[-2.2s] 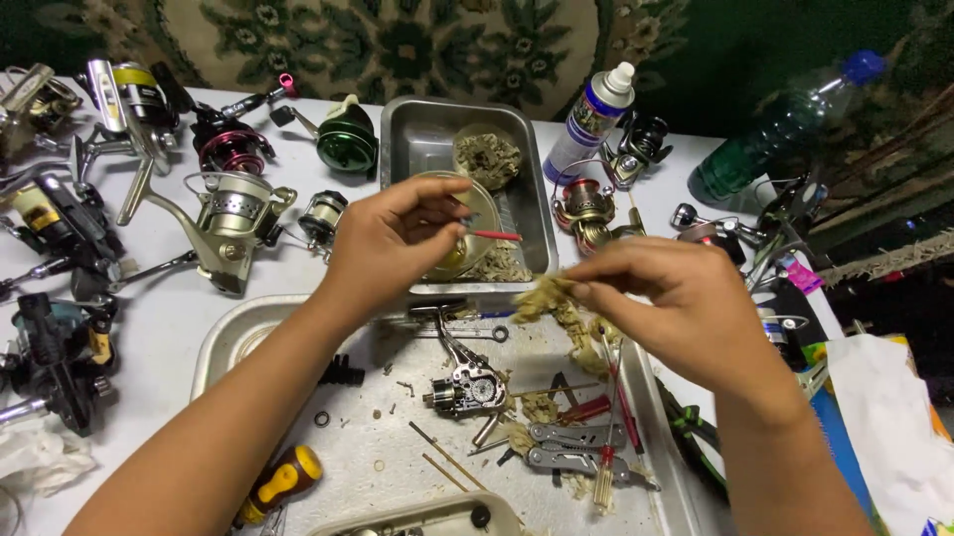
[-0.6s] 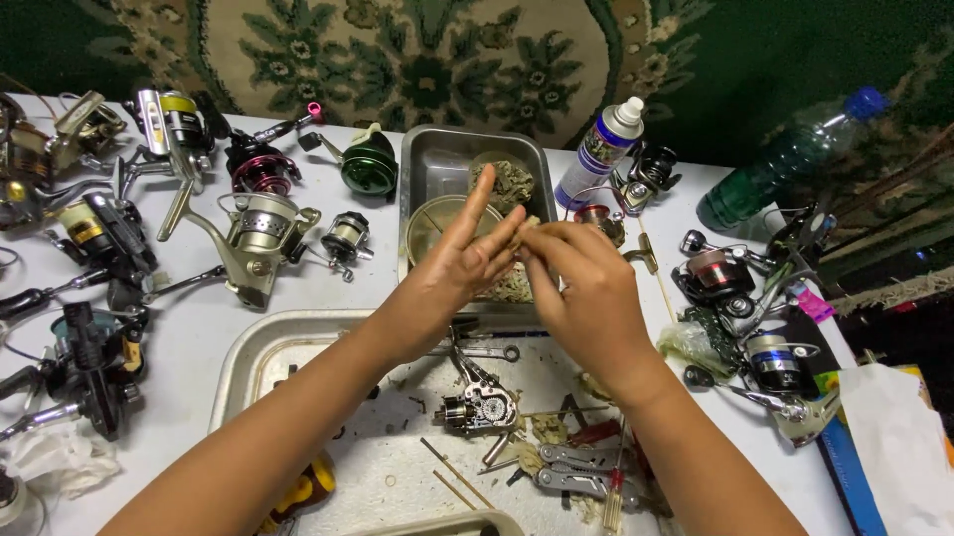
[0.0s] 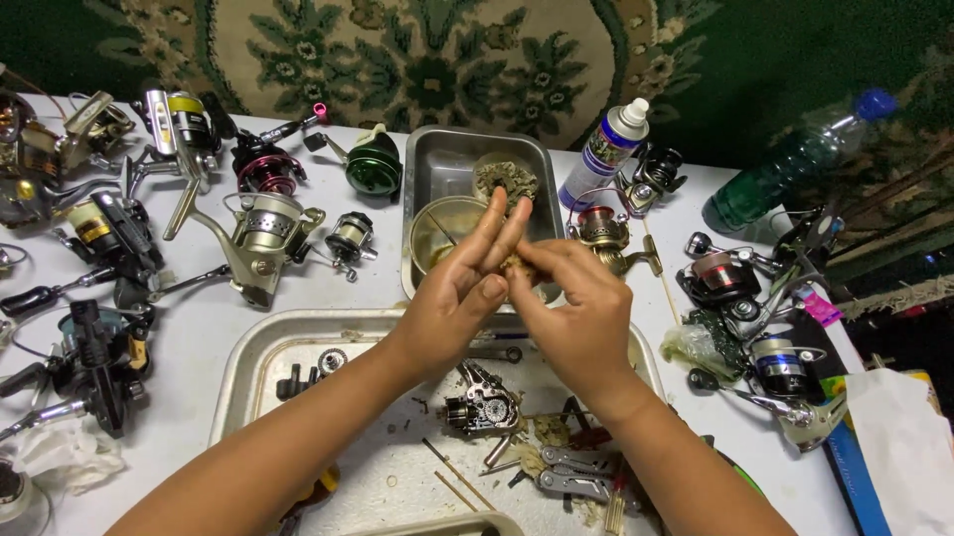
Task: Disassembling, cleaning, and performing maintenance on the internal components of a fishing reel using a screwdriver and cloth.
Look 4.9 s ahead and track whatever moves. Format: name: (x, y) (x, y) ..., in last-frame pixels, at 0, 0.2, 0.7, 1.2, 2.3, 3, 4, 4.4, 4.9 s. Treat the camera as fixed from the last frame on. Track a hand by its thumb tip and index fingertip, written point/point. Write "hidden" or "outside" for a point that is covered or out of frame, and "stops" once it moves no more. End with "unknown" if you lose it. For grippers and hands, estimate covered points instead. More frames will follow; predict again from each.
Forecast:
small stained tissue wad: (516, 264) (521, 265) (521, 249) (516, 266) (509, 270) (471, 282) (479, 250) (496, 284) (519, 274)
left hand: (507, 279)/(499, 187) (503, 280)/(506, 190) (511, 289)/(545, 236) (480, 287)/(552, 255) (534, 379)/(560, 342) (486, 313)/(481, 307) (511, 323)/(526, 318) (511, 350)/(541, 335) (489, 352)/(524, 348)
right hand: (512, 272)/(513, 244) (522, 270)/(520, 245) (524, 273)/(520, 259) (529, 289)/(527, 266) (530, 283)/(519, 270) (477, 288)/(488, 277) (481, 271)/(474, 264) (516, 289)/(495, 300) (553, 308)/(537, 288)

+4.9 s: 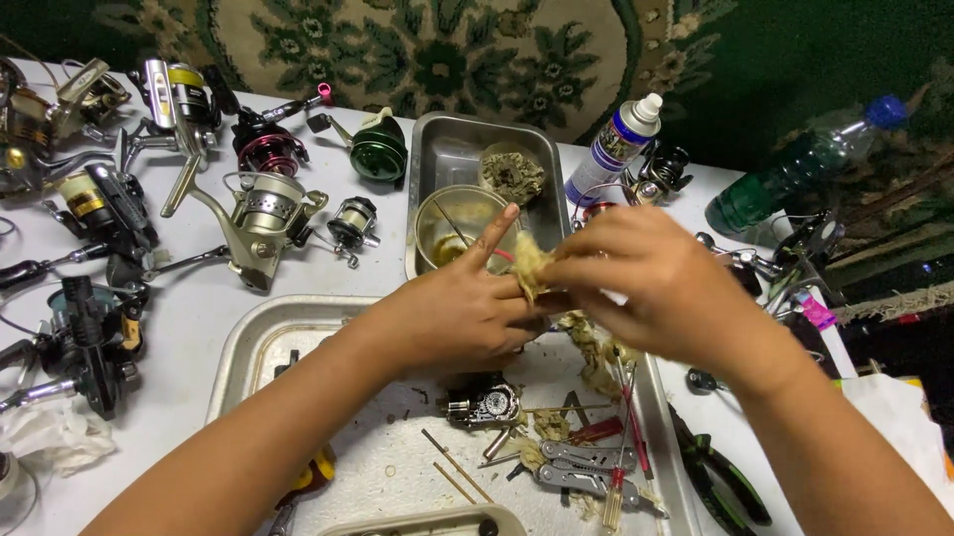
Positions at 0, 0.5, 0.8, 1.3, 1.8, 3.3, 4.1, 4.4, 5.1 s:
small stained tissue wad: (529, 265) (550, 238) (542, 244) (547, 251) (534, 257) (544, 258) (542, 268) (548, 269) (565, 251)
left hand: (493, 344)/(528, 341) (527, 379)/(552, 335) (530, 375)/(546, 336) (541, 273)/(549, 238) (539, 263)/(539, 243) (537, 286)/(540, 241) (530, 275)/(533, 253) (530, 282)/(537, 260) (530, 279)/(540, 257)
right hand: (562, 302)/(547, 280) (576, 284)/(566, 249) (565, 274)/(555, 259) (552, 265)/(547, 252) (545, 274)/(543, 253) (556, 276)/(555, 255) (537, 287)/(543, 278) (554, 283)/(552, 272) (574, 267)/(567, 263)

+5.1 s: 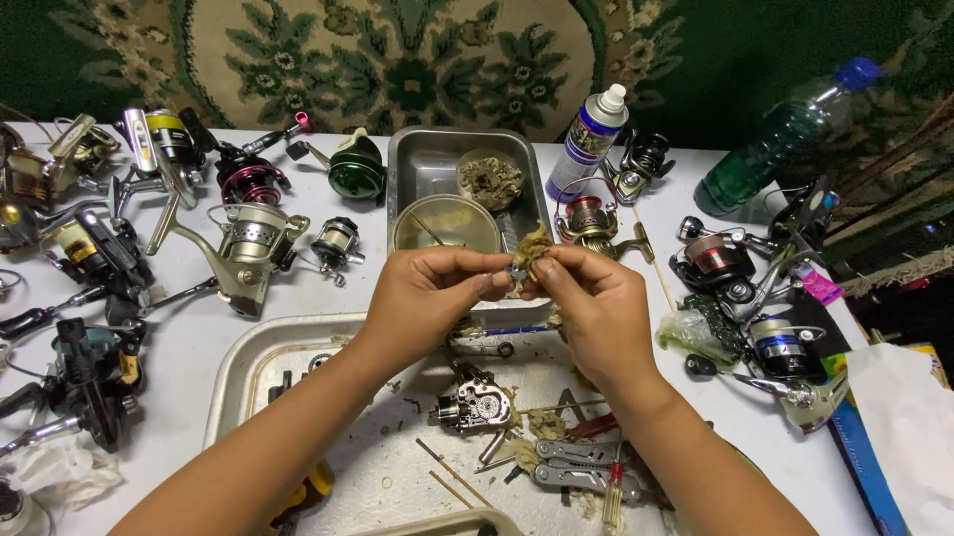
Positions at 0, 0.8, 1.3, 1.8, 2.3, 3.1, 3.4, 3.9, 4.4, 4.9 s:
small silver metal reel part: (517, 274) (512, 267) (492, 257) (513, 267) (512, 280) (508, 276) (512, 279) (514, 272) (511, 270) (495, 264)
small stained tissue wad: (532, 249) (527, 269) (543, 268) (524, 285) (518, 284) (515, 278) (517, 281) (531, 291) (525, 299) (559, 267)
left hand: (499, 279)/(507, 256) (514, 291)/(511, 252) (499, 267)/(494, 247) (503, 283)/(507, 258) (502, 285)/(511, 265) (502, 278)/(505, 262) (505, 288)/(515, 271) (505, 279)/(514, 267) (503, 271)/(506, 254) (479, 262)/(496, 247)
right hand: (542, 263)/(536, 259) (523, 279)/(519, 267) (540, 264)/(542, 254) (523, 273)/(525, 268) (516, 283)/(516, 273) (512, 278)/(511, 265) (516, 279)/(513, 269) (529, 271)/(516, 267) (522, 277)/(517, 260) (546, 278)/(537, 255)

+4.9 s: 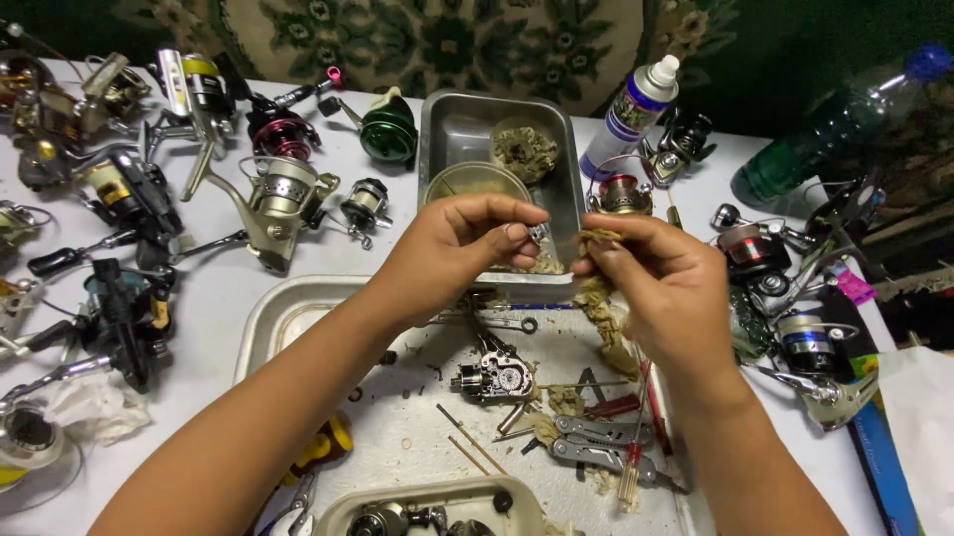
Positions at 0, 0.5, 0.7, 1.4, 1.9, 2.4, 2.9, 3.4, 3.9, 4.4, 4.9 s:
small silver metal reel part: (537, 234) (546, 238) (548, 257) (520, 343) (533, 323) (532, 324) (534, 321) (544, 341) (548, 353) (518, 359) (544, 345)
small stained tissue wad: (599, 243) (574, 358) (561, 399) stops
left hand: (521, 231)/(539, 217) (534, 241)/(546, 219) (531, 270)/(545, 240) (514, 355)/(540, 293) (493, 340)/(491, 336) (497, 414)/(481, 353) (499, 362)/(475, 346) (488, 334)/(475, 322) (493, 349)/(476, 339) (503, 366)/(505, 346) (510, 365)/(497, 341)
right hand: (590, 252)/(582, 227) (580, 367)/(574, 351) (579, 414)/(574, 404) (520, 372)/(519, 340) (539, 332)/(531, 298) (533, 341)/(529, 310) (536, 332)/(529, 305) (551, 341)/(538, 335) (555, 342)/(539, 337) (526, 350)/(518, 335) (550, 343)/(544, 323)

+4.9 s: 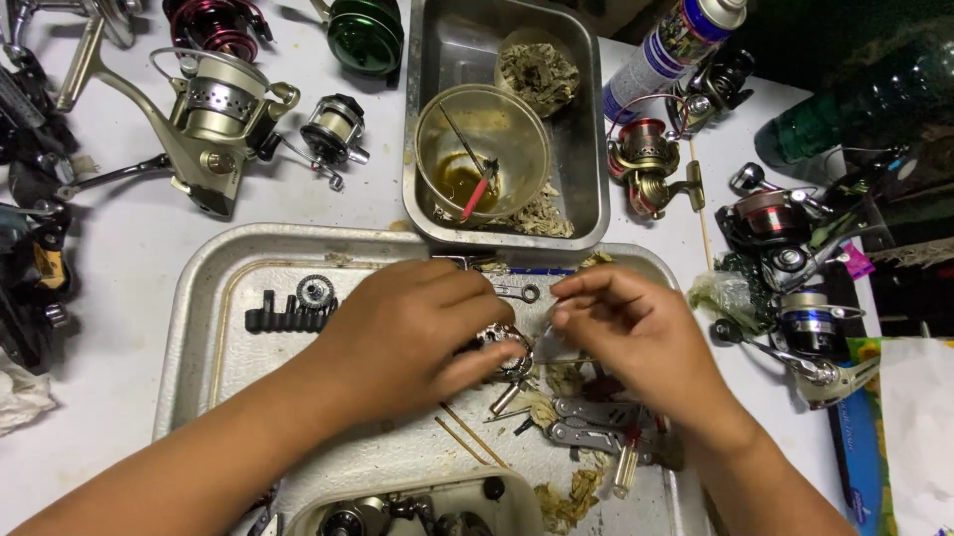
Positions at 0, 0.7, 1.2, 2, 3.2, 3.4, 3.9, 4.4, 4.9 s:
small silver metal reel part: (550, 322) (540, 347) (540, 335) stops
small red-handled brush: (479, 192) (479, 192) (479, 192) (519, 175) (526, 192) (531, 192) stops
left hand: (522, 355)/(506, 325) (488, 288)/(488, 253) (431, 210)/(438, 179) (436, 226)/(448, 221) (466, 180)/(473, 185) (479, 179)/(478, 183) (479, 167)/(474, 162) (481, 177)/(477, 166) (489, 183)/(483, 168)
right hand: (562, 324)/(555, 299) (545, 339)/(533, 320) (546, 196)/(533, 152) (546, 197)/(527, 180) (541, 207)/(527, 184) stops

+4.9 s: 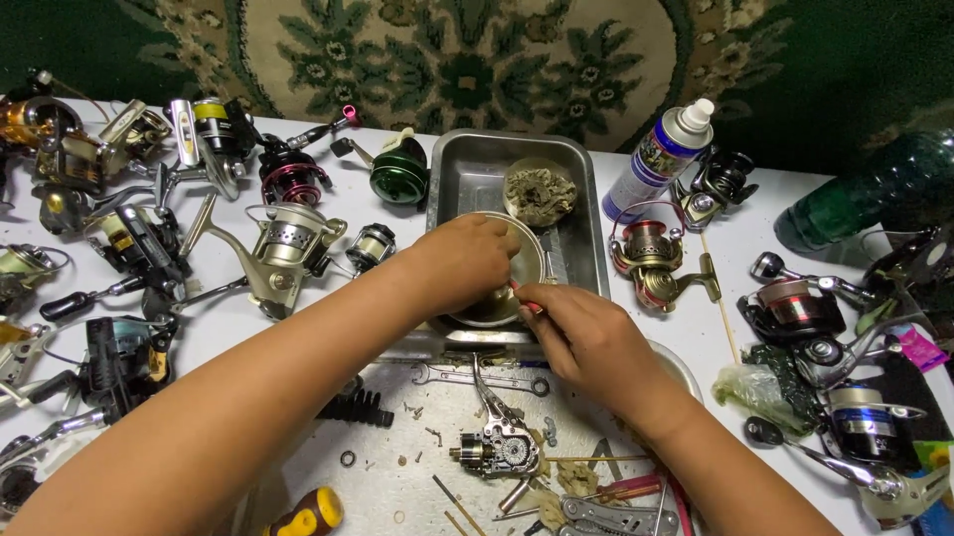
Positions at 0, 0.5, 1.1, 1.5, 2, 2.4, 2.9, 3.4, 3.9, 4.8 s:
stained tissue strip: hidden hidden hidden hidden (616, 377) (608, 371) (607, 370) (563, 438) (586, 436) (586, 460)
left hand: (500, 286)/(495, 274) (514, 261)/(511, 266) (496, 229)/(504, 238) (502, 242)/(507, 227) (513, 264)/(518, 258) (528, 354)/(531, 348) (548, 390)/(565, 369) (554, 424)/(568, 401) (573, 451)/(591, 395) (573, 462)/(591, 449)
right hand: (529, 310)/(515, 295) (527, 307)/(516, 293) (532, 304)/(522, 293) (580, 305)/(550, 275) (643, 399)/(638, 375) (616, 378)/(625, 375) (615, 371)/(634, 371) (580, 437)/(566, 429) (611, 410)/(603, 403) (608, 428)/(602, 414)

